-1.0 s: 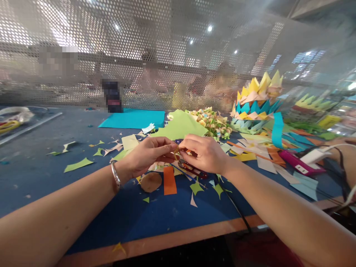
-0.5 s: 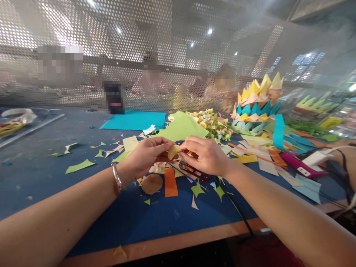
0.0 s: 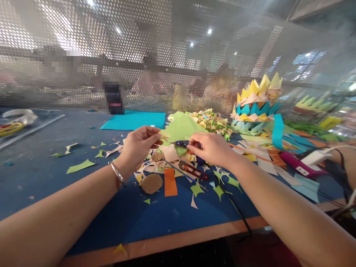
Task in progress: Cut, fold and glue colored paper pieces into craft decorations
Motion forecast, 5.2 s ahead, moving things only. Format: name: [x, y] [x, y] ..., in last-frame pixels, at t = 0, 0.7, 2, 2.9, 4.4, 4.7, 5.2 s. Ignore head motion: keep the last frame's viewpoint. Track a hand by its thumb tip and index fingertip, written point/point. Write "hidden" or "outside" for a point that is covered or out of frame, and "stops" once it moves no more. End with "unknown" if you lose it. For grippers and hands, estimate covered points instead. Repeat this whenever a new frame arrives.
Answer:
small yellow paper circle: [164, 136] [158, 128] [164, 134] [163, 136] [164, 140] stops
blue hot glue gun: [188, 145] [190, 146] [215, 101] [194, 131] [191, 135] [191, 135] [196, 131]
left hand: [161, 135]/[160, 134] [157, 128]/[153, 130] [163, 133]/[158, 135] [161, 135]/[158, 135] [162, 139]/[161, 140] stops
right hand: [189, 148]/[193, 151] [195, 152]/[205, 155] [222, 105]/[211, 120] [188, 145]/[199, 149] [191, 146]/[198, 150] [190, 146]/[198, 149] [191, 143]/[201, 148]

